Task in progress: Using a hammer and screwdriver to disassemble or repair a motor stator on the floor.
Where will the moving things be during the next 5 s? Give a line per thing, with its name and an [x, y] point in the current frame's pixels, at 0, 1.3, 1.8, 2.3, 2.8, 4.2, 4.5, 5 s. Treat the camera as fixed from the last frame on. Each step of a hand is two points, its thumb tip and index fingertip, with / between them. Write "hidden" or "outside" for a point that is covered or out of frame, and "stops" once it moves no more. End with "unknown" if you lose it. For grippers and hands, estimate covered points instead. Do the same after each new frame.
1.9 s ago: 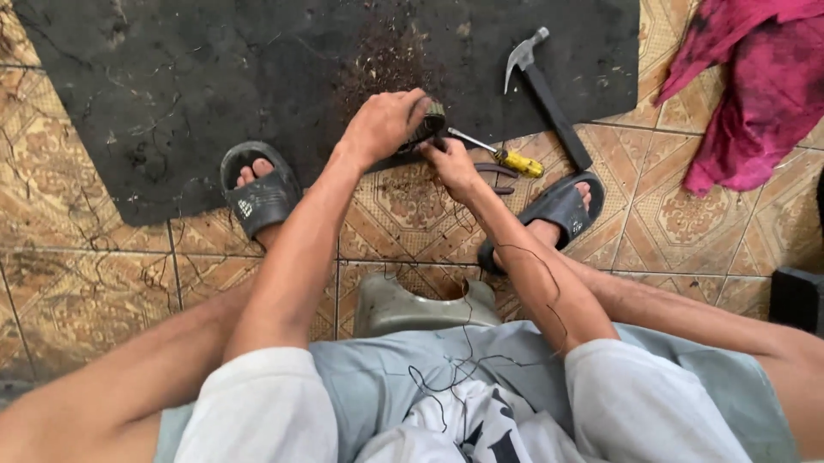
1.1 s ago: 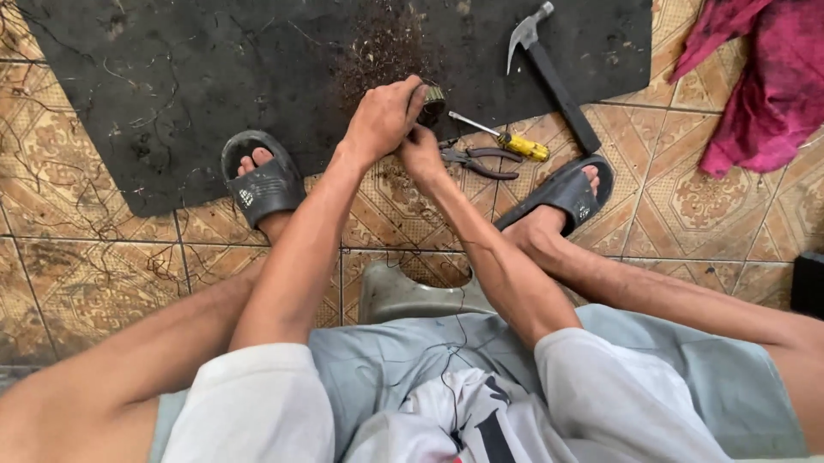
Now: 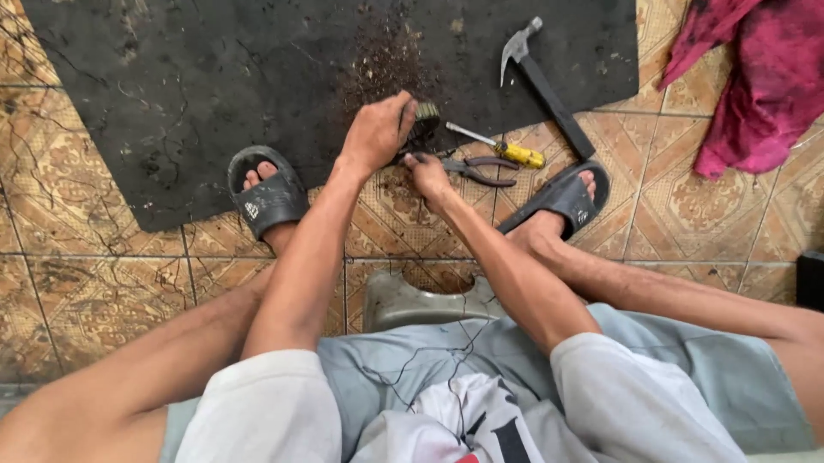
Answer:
ring-shaped metal motor stator: [418, 126] [419, 119] [418, 119] [409, 103] [413, 106] [411, 115] stops
left hand: [413, 105]/[408, 108] [407, 102]/[403, 102] [440, 103]/[405, 96] [425, 79]/[392, 96] [427, 86]/[408, 99] [413, 78]/[400, 99] [411, 85]/[401, 111] [413, 90]/[402, 105]
right hand: [406, 152]/[403, 159] [402, 171]/[412, 176] [403, 131]/[397, 144] [408, 167]/[410, 180] [406, 143]/[411, 154] [415, 143]/[419, 149] [394, 146]/[396, 155] [414, 214]/[421, 219]

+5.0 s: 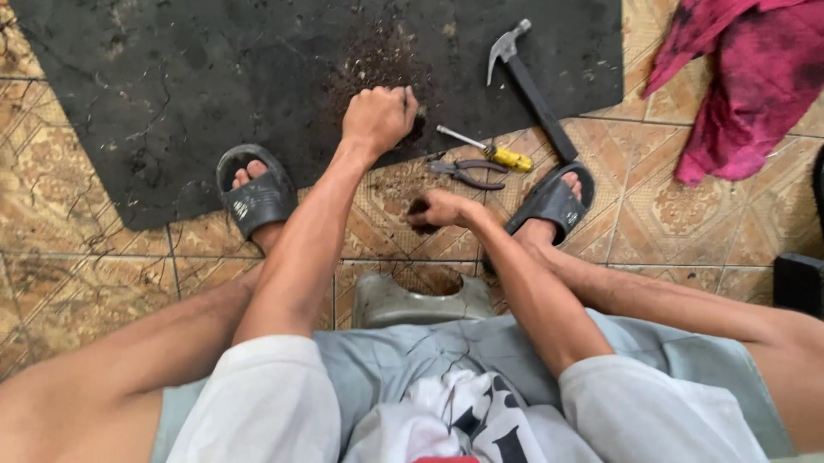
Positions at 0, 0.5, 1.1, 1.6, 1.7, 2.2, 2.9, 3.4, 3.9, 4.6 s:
ring-shaped metal motor stator: [407, 123] [401, 132] [402, 128] [405, 127] [404, 130] [413, 133] [379, 97] [397, 117] stops
dark-handled pliers: [466, 171] [466, 171] [466, 171] [466, 171] [466, 171] [466, 171] [460, 173] [434, 165] [410, 162] [402, 157]
left hand: [406, 101]/[394, 115] [400, 101]/[389, 119] [400, 93]/[389, 112] [397, 99]/[388, 118] [399, 99]/[389, 117] [406, 104]/[397, 119] [371, 78]/[365, 93] [389, 95]/[379, 121] [388, 91]/[381, 115] [389, 89]/[382, 114]
right hand: [405, 222]/[412, 227] [395, 158]/[400, 164] [399, 202]/[397, 208] [389, 153]/[387, 162] [393, 154]/[392, 161] [407, 150]/[404, 160] [470, 193]/[475, 170] [432, 175]/[443, 177] [413, 172]/[415, 168] [405, 174]/[408, 169]

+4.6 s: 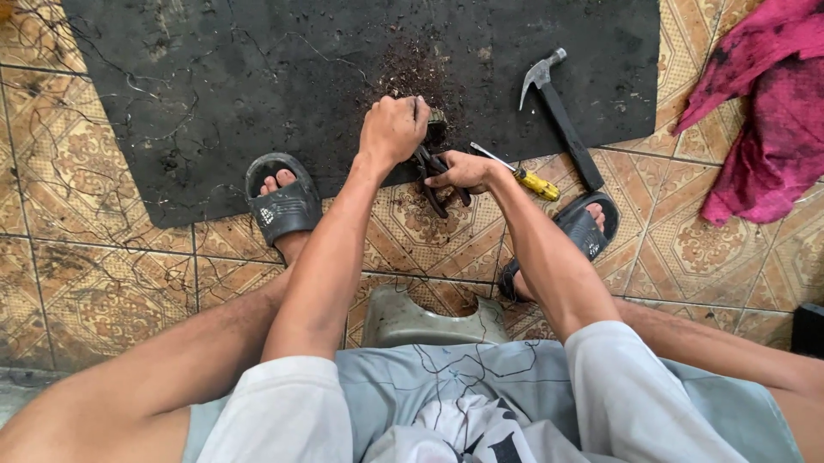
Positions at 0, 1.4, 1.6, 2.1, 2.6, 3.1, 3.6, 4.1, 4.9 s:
dark-handled pliers: [436, 176] [431, 190] [424, 184] [419, 182] [431, 189] [438, 201] [449, 179] [447, 176] [438, 270]
right hand: [427, 185]/[431, 180] [427, 190]/[422, 184] [423, 178]/[419, 177] [398, 178]/[405, 181] [426, 198]/[431, 206] [427, 204]/[432, 201] [444, 180]/[445, 171] [436, 175]/[437, 170] [436, 287]/[444, 278]

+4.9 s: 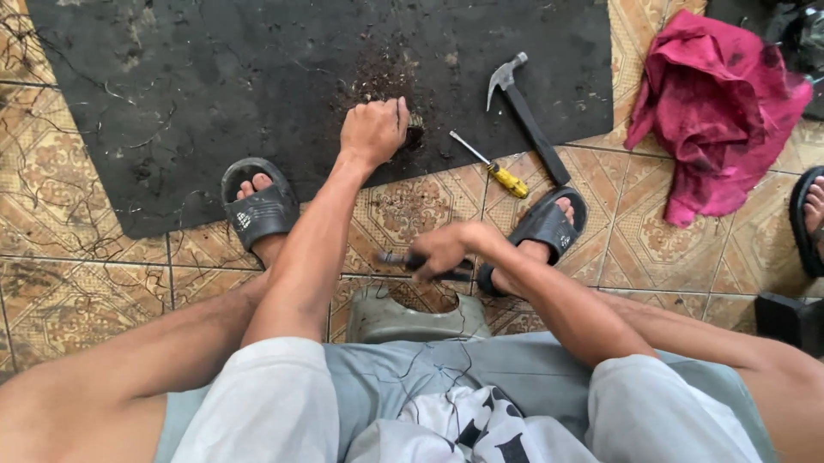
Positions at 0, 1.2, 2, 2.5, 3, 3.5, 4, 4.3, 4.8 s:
ring-shaped metal motor stator: [407, 130] [407, 130] [410, 128] [402, 126] [415, 122] [419, 126] [411, 132] [412, 136] [399, 187]
dark-handled pliers: [422, 264] [414, 177] [434, 185] [430, 191] [436, 188] [423, 182] [425, 180] [433, 199] [497, 163]
left hand: [401, 103]/[390, 118] [404, 102]/[397, 123] [415, 95]/[401, 114] [419, 108]/[400, 110] [419, 96]/[412, 114] [420, 98]/[412, 115] [434, 112]/[422, 121] [433, 121]/[414, 117] [414, 221]/[406, 213]
right hand: [421, 283]/[429, 274] [411, 171]/[406, 172] [433, 203]/[441, 197] [422, 199]/[428, 200] [428, 193]/[425, 184] [415, 183]/[414, 182] [422, 190]/[427, 189] [426, 209]/[433, 210] [484, 176]/[497, 175]

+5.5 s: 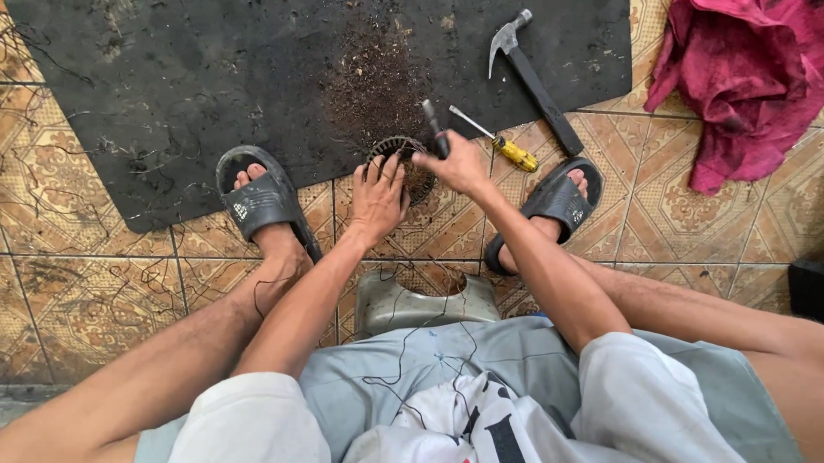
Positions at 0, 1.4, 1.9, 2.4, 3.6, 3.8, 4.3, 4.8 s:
ring-shaped metal motor stator: [400, 170] [410, 161] [411, 163] [407, 168] [404, 117] [407, 119] stops
dark-handled pliers: [440, 139] [435, 150] [433, 152] [445, 140] [453, 174] [445, 173] [441, 167] [441, 177]
left hand: [401, 189]/[399, 167] [405, 157]/[398, 147] [402, 155]/[399, 154] [381, 153]/[375, 143] [401, 92]/[394, 102] [406, 92]/[399, 97] [415, 96]/[404, 109] [407, 98]/[397, 111]
right hand: [413, 163]/[435, 151] [436, 163]/[442, 155] [433, 164]/[437, 157] [429, 156]/[445, 148] [451, 159]/[445, 160] [443, 165]/[440, 169] [432, 171]/[439, 182] [436, 167]/[435, 176]

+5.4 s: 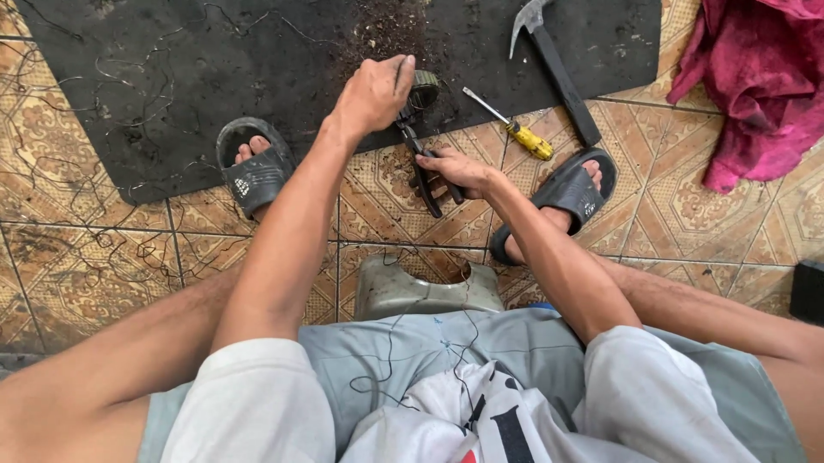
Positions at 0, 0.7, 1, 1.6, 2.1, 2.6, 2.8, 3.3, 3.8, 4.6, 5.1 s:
ring-shaped metal motor stator: [416, 95] [418, 97] [421, 96] [419, 92] [418, 77] [424, 73] [425, 69] [430, 67] [432, 88] [423, 80] [425, 76]
yellow-handled screwdriver: [510, 125] [510, 125] [510, 125] [506, 126] [509, 135] [455, 131] [454, 135] [449, 134] [443, 126] [441, 115] [445, 113]
claw hammer with black handle: [554, 60] [554, 60] [554, 60] [554, 60] [554, 60] [554, 60] [554, 60] [554, 60] [554, 60] [554, 56] [530, 193]
left hand: [412, 62]/[401, 91] [412, 62]/[400, 94] [408, 62]/[396, 95] [427, 44]/[418, 44] [438, 51]/[428, 42] [438, 54]/[429, 47] [441, 47]/[433, 41] [449, 45]/[443, 33] [427, 133]/[452, 100] [446, 130]/[453, 103] [447, 130]/[451, 102]
right hand: [420, 157]/[423, 171] [426, 148]/[427, 166] [427, 157]/[425, 169] [473, 147]/[491, 130] [515, 154]/[523, 143] [471, 145]/[472, 142] [471, 148]/[477, 141] [465, 147]/[474, 147] [454, 138]/[464, 132] [554, 77]/[582, 67] [515, 224]/[524, 213]

